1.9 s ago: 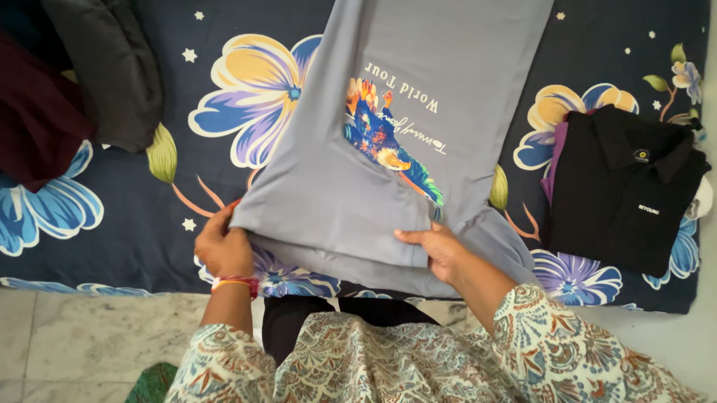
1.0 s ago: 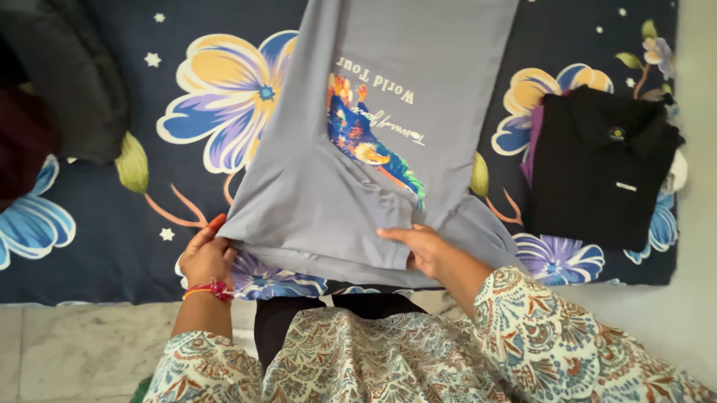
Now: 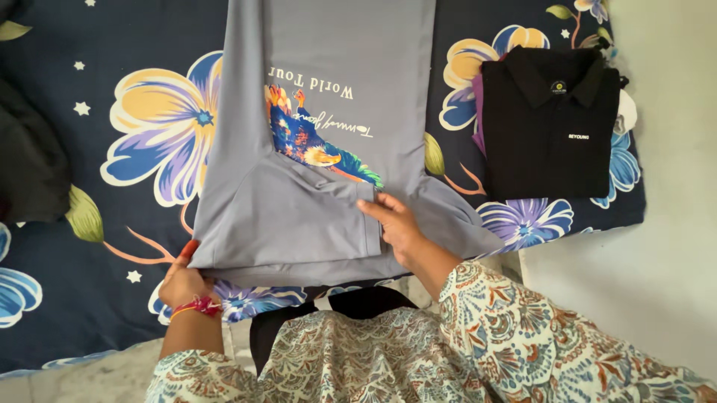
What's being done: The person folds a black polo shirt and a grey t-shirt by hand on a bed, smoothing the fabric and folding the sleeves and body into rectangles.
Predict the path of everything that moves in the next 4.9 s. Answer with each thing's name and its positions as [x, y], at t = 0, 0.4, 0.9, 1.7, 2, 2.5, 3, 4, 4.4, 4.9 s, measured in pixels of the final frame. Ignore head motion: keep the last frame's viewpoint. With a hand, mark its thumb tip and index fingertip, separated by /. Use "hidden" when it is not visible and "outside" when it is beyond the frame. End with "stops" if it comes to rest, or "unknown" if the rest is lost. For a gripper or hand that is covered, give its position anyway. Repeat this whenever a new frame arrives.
grey printed t-shirt: [323, 123] [329, 119] [334, 94] [342, 82] [344, 84] [340, 74] [338, 72] [332, 75] [340, 75] [344, 59]
left hand: [195, 266]/[193, 242] [182, 248]/[182, 227] [290, 197]/[270, 157] [284, 55]/[257, 36] [269, 30]/outside outside outside outside [276, 26]/outside [268, 59]/[265, 19]
right hand: [360, 210]/[363, 203] [371, 204]/[386, 181] [305, 197]/[300, 159] [277, 98]/[283, 74] [270, 94]/[273, 90] [261, 71]/[266, 69] [246, 64]/[255, 66] [258, 91]/[270, 105] [269, 98]/[288, 106] [273, 118]/[292, 128]

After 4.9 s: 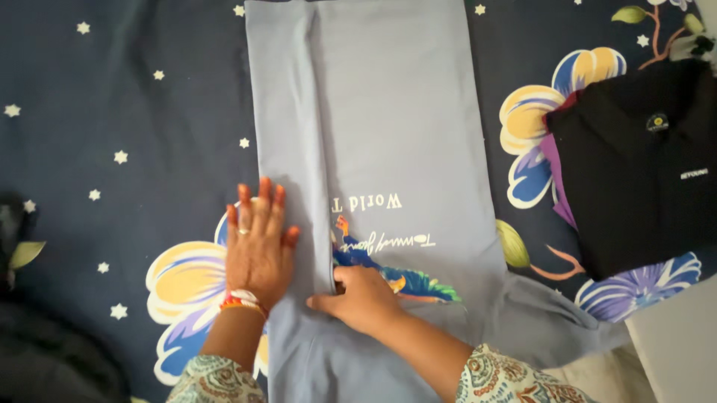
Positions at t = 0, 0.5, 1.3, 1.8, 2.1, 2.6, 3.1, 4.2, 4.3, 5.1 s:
grey printed t-shirt: [375, 201] [383, 206] [388, 222] [394, 226] [366, 229] [370, 249] [413, 244] [375, 227] [377, 227] [375, 220]
left hand: [291, 230]/[278, 189] [307, 282]/[292, 242] [326, 353]/[312, 309] [317, 364]/[297, 326] [287, 365]/[264, 330] [359, 379]/[333, 342] [319, 362]/[331, 324] [304, 354]/[290, 350] [308, 356]/[293, 352] [319, 375]/[282, 377]
right hand: [312, 303]/[335, 296] [334, 320]/[357, 298] [325, 372]/[331, 322] [442, 328]/[485, 281] [435, 333]/[447, 303] [431, 361]/[441, 317] [377, 297]/[360, 266] [344, 250]/[347, 217] [343, 252]/[351, 213] [383, 370]/[367, 322]

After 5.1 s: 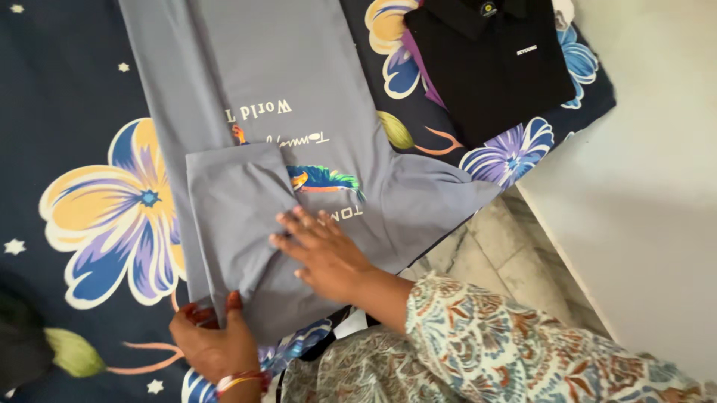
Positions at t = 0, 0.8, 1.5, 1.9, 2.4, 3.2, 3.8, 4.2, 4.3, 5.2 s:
grey printed t-shirt: [267, 140] [258, 125] [278, 136] [278, 139] [273, 137] [289, 145] [310, 119] [293, 115] [292, 116] [290, 123]
left hand: [239, 295]/[206, 306] [382, 258]/[362, 213] [386, 236]/[353, 195] [382, 250]/[345, 194] [379, 252]/[344, 192] [362, 192]/[353, 189] [298, 190]/[304, 182] [248, 199]/[254, 184] [242, 200]/[249, 182] [257, 239]/[248, 227]
right hand: [298, 275]/[273, 234] [402, 212]/[400, 184] [439, 211]/[440, 196] [448, 216]/[457, 202] [471, 184]/[474, 168] [437, 211]/[415, 174] [358, 258]/[342, 227] [404, 236]/[398, 187] [407, 233]/[394, 195] [392, 242]/[391, 234]

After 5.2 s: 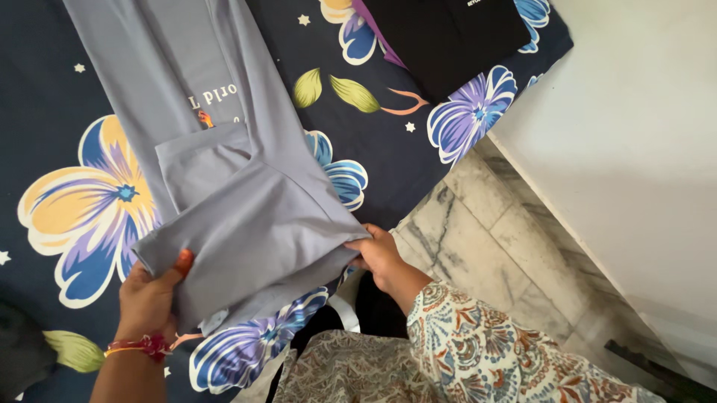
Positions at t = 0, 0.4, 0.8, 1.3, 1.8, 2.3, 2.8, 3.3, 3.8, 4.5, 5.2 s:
grey printed t-shirt: [213, 125] [212, 122] [215, 124] [182, 109] [114, 109] [116, 121] [79, 102] [86, 104] [90, 112] [112, 134] [132, 124]
left hand: [188, 257]/[179, 244] [182, 251]/[179, 245] [173, 266]/[174, 254] [165, 215]/[114, 209] [185, 89]/[158, 65] [167, 52]/[146, 17] outside outside outside [143, 103]/[141, 122] [203, 131]/[197, 134]
right hand: [346, 241]/[347, 231] [348, 243]/[351, 202] [360, 247]/[348, 235] [282, 198]/[262, 176] [216, 89]/[196, 70] [176, 49]/[161, 20] [175, 54]/[168, 0] [178, 58]/[162, 22] [176, 61]/[157, 33] [184, 58]/[162, 25] [190, 74]/[186, 36]

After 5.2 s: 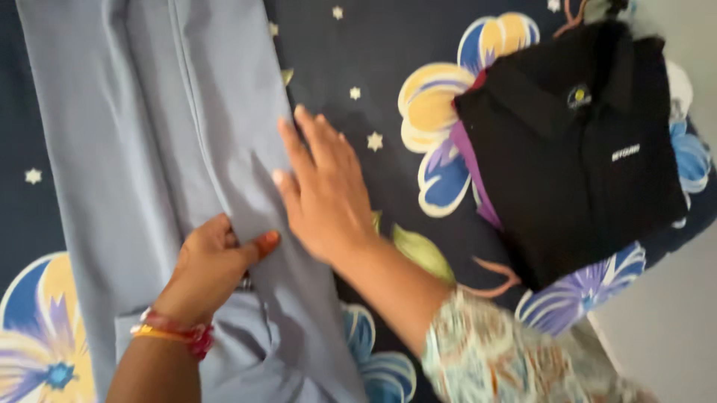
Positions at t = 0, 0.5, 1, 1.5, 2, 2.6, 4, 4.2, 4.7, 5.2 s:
grey printed t-shirt: [185, 218] [214, 225] [224, 227] [225, 229] [240, 229] [261, 250] [223, 282] [228, 276] [234, 263] [234, 267]
left hand: [271, 235]/[260, 230] [271, 247]/[250, 224] [295, 283]/[282, 233] [290, 300]/[260, 269] [287, 363]/[247, 347] outside [251, 311]/[235, 310] [210, 318]/[214, 329] [200, 316]/[195, 309] [213, 312]/[197, 301]
right hand: [275, 175]/[280, 126] [318, 252]/[322, 207] [317, 307]/[319, 259] [312, 310]/[311, 263] [304, 337]/[301, 289] outside/[308, 360] outside/[319, 370] outside/[316, 380] outside/[313, 392] outside

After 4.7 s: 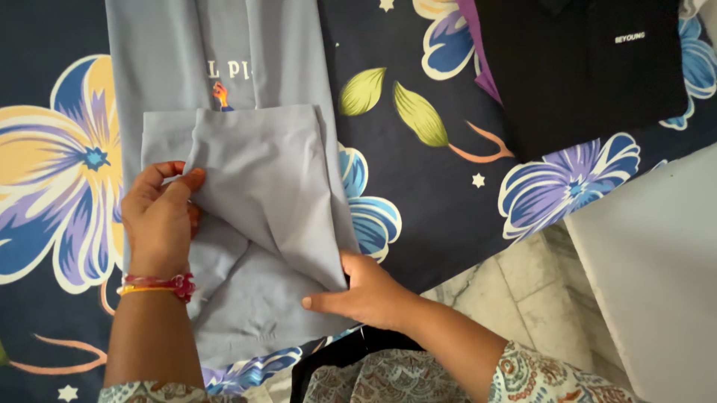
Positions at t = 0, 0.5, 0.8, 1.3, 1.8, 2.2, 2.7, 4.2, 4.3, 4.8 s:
grey printed t-shirt: [230, 123] [229, 127] [228, 129] [220, 133] [212, 137] [209, 136] [212, 137] outside outside outside
left hand: [194, 177]/[189, 173] [208, 174]/[191, 166] [229, 191]/[192, 175] [220, 144]/[203, 137] [236, 142]/[190, 122] [298, 188]/[268, 146] [256, 193]/[216, 155] outside outside outside
right hand: [307, 304]/[302, 264] [315, 304]/[319, 286] [327, 301]/[325, 284] [333, 296]/[333, 262] [324, 285]/[328, 268] [329, 286]/[339, 273] [297, 269]/[289, 212] outside outside outside

